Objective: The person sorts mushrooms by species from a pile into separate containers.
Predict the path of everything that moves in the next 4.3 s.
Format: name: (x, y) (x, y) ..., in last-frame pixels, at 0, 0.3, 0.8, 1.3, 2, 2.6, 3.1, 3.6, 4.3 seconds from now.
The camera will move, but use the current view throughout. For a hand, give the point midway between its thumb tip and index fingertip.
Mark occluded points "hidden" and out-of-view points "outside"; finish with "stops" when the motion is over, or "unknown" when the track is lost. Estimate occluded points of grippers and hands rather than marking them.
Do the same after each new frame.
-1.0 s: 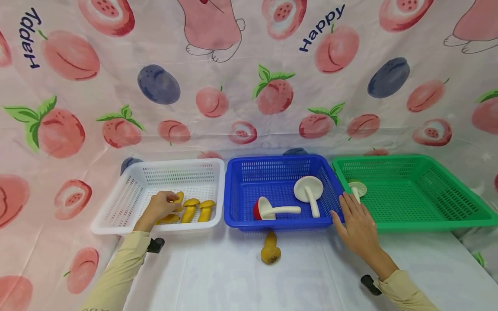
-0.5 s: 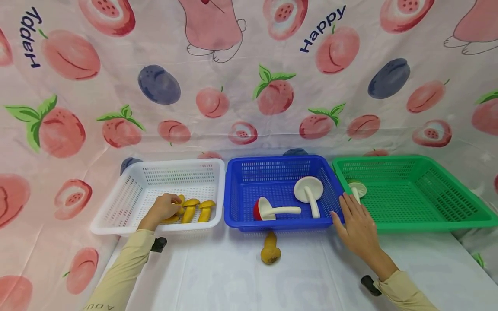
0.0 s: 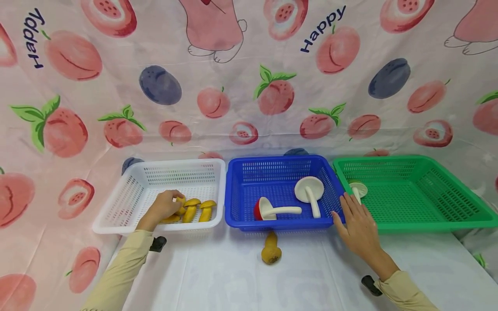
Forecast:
left hand: (186, 200) (188, 197) (197, 203) (207, 212) (221, 226) (237, 238) (248, 243) (258, 248) (272, 251)

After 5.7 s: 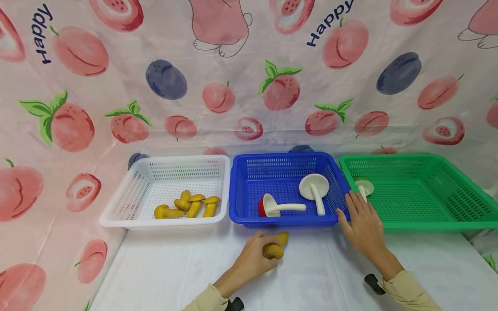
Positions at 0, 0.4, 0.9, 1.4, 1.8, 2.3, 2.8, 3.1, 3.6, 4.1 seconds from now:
yellow toy mushroom: (276, 246) (268, 247) (252, 236) (233, 221) (223, 214) (204, 203) (186, 193) (177, 189) (169, 188) (171, 191)
left hand: (279, 253) (271, 256) (254, 245) (235, 230) (225, 223) (207, 210) (190, 199) (181, 193) (173, 191) (174, 194)

